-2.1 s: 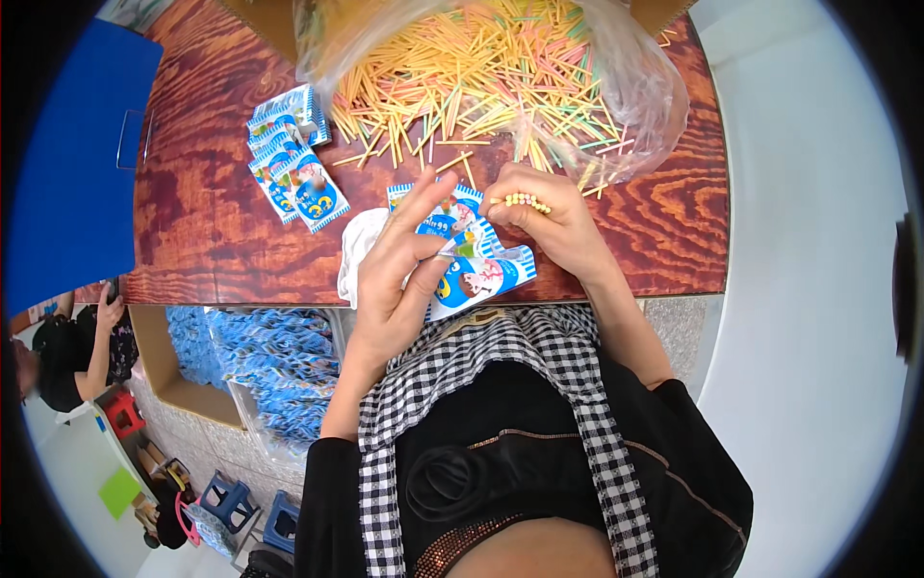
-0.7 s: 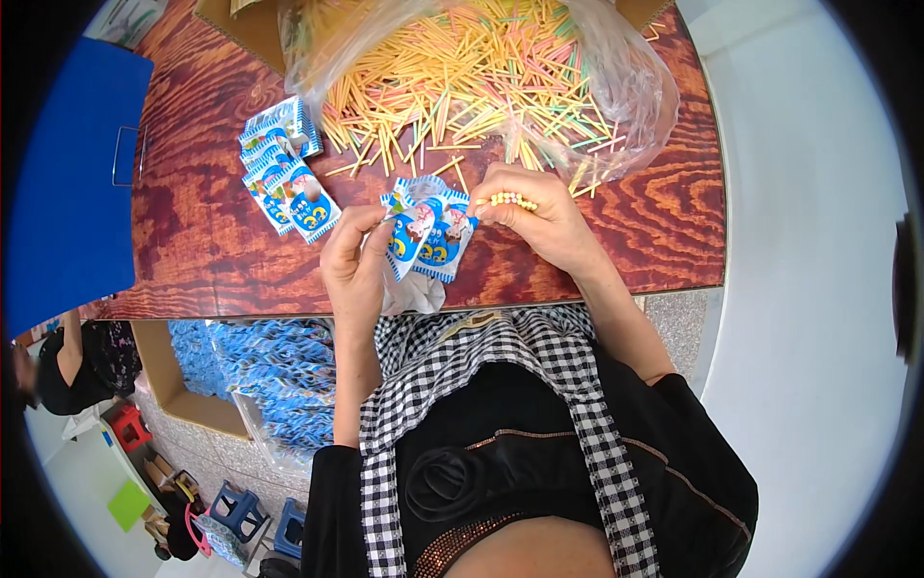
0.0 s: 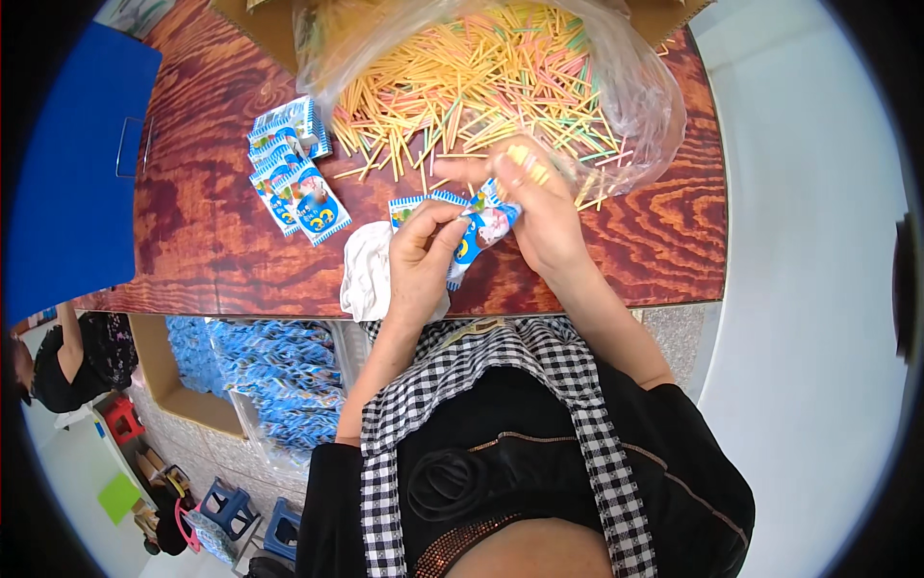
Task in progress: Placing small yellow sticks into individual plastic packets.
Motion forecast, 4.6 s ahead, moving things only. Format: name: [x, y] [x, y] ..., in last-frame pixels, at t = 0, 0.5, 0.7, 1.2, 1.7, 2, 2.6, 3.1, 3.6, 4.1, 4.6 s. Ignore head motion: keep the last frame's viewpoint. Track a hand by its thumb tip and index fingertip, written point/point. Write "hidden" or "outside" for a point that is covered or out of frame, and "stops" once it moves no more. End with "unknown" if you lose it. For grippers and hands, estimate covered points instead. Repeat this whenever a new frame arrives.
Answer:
blue and white plastic packet: [484, 227] [455, 237] [442, 245] [355, 248] [283, 209] [284, 191] [306, 208] stops
blue and white plastic packet: [449, 245] [449, 245] [449, 245] [449, 245] [449, 245] [449, 245] [444, 234] [431, 237] [413, 225] [377, 204] [384, 234]
left hand: [461, 225]/[464, 219] [442, 225]/[441, 208] [425, 237]/[419, 215] [303, 223]/[285, 221] [336, 212]/[255, 201] unknown
right hand: [514, 151]/[494, 157] [451, 206]/[432, 187] [461, 215]/[456, 197] [344, 217]/[337, 209] [279, 196]/[280, 191] [320, 189]/[319, 180] [532, 189]/[536, 185] [442, 204]/[443, 194] [443, 200]/[449, 193] [482, 240]/[458, 196] [421, 225]/[410, 214]

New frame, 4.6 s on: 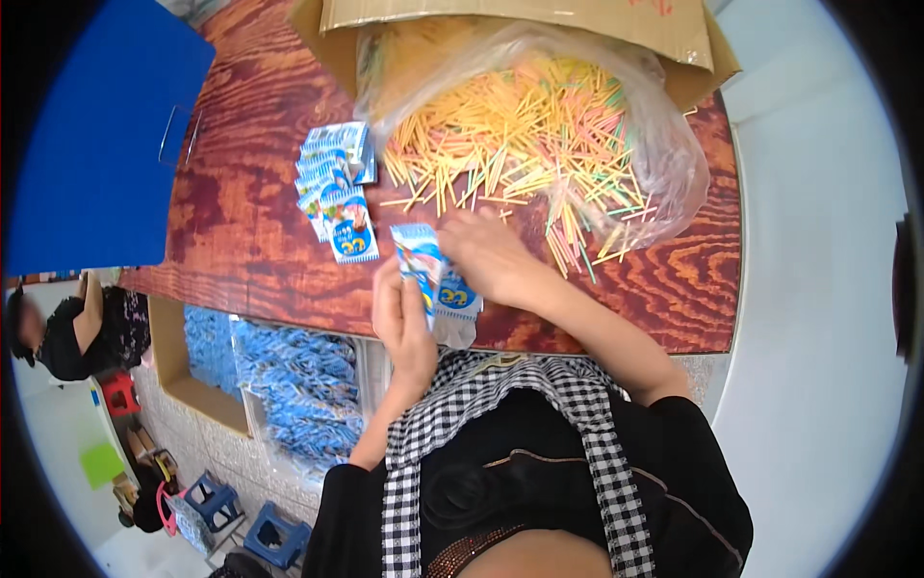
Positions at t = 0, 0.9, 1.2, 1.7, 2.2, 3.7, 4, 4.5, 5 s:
blue and white plastic packet: [419, 264] [469, 270] [473, 256] [458, 207] [551, 125] [490, 97] [508, 129] [497, 135] [549, 187]
bunch of small yellow sticks: hidden hidden [548, 68] [570, 77] [564, 144] [544, 108] [566, 110] [546, 146] [545, 172]
blue and white plastic packet: [456, 286] [448, 266] stops
left hand: [411, 278]/[421, 269] [453, 280]/[448, 278] [455, 265]/[453, 260] [442, 222]/[458, 224] [528, 126]/[538, 127] [489, 111]/[497, 102] [503, 143]/[515, 133] [492, 133]/[504, 123] [514, 176]/[521, 164]
right hand: [453, 260]/[444, 248] [516, 102]/[525, 87] [564, 82]/[566, 72] [575, 101]/[577, 95] [529, 143]/[527, 151] [531, 112]/[529, 96] [555, 106]/[551, 109] [530, 142]/[535, 119] [526, 184]/[520, 173]

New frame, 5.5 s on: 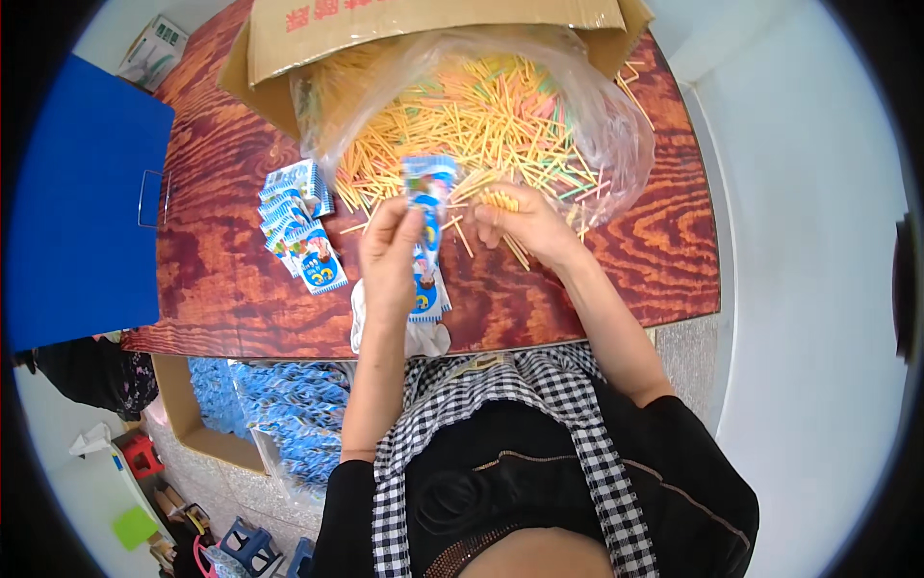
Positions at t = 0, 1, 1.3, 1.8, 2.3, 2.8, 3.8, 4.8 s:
blue and white plastic packet: [427, 199] [460, 280] [459, 265] [462, 260] [462, 207] [504, 263] [451, 240] [369, 249]
bunch of small yellow sticks: [494, 198] [505, 194] [532, 146] [556, 141] [520, 177] [490, 210] [517, 199] [504, 248]
left hand: [420, 215]/[425, 206] [438, 280]/[442, 274] [442, 266]/[447, 260] [443, 261]/[449, 252] [459, 220]/[474, 207] [477, 259]/[474, 251] [443, 242]/[476, 234] [365, 268]/[369, 259]
right hand: [474, 215]/[467, 219] [482, 216]/[468, 213] [520, 147]/[520, 149] [534, 136]/[531, 134] [500, 171]/[486, 176] [480, 227]/[466, 217] [505, 184]/[492, 194] [474, 254]/[463, 254]

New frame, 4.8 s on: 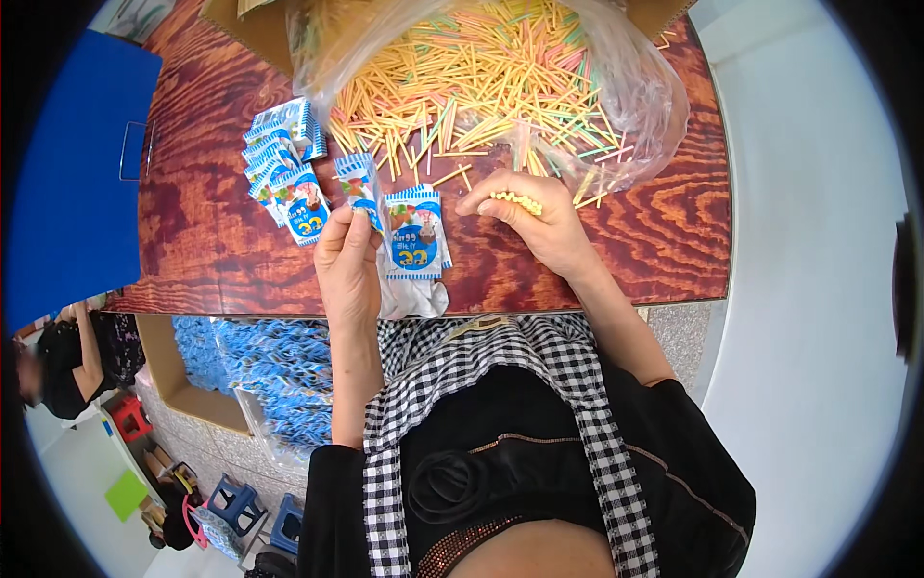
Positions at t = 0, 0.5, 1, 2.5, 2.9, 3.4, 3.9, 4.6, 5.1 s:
blue and white plastic packet: [362, 195] [378, 206] [360, 202] [463, 212] [444, 203] [462, 178] [348, 223] [307, 208] [308, 214]
bunch of small yellow sticks: [517, 202] [507, 212] [505, 215] [482, 171] hidden hidden hidden hidden hidden
blue and white plastic packet: [413, 236] [413, 236] [413, 236] [413, 236] [413, 236] [413, 236] [413, 236] [416, 207] [436, 204]
left hand: [357, 217]/[362, 206] [368, 222]/[372, 208] [345, 222]/[347, 211] [431, 211]/[430, 200] [426, 214]/[420, 202] [423, 229]/[395, 179] [335, 215]/[336, 200] [337, 212]/[294, 196] [421, 216]/[421, 214]
right hand: [483, 207]/[470, 206] [473, 216]/[463, 212] [471, 221]/[461, 216] [479, 144]/[434, 129] [454, 179]/[453, 170] [465, 153]/[473, 155] [402, 211]/[404, 203] [433, 196]/[439, 181] [448, 190]/[451, 193]

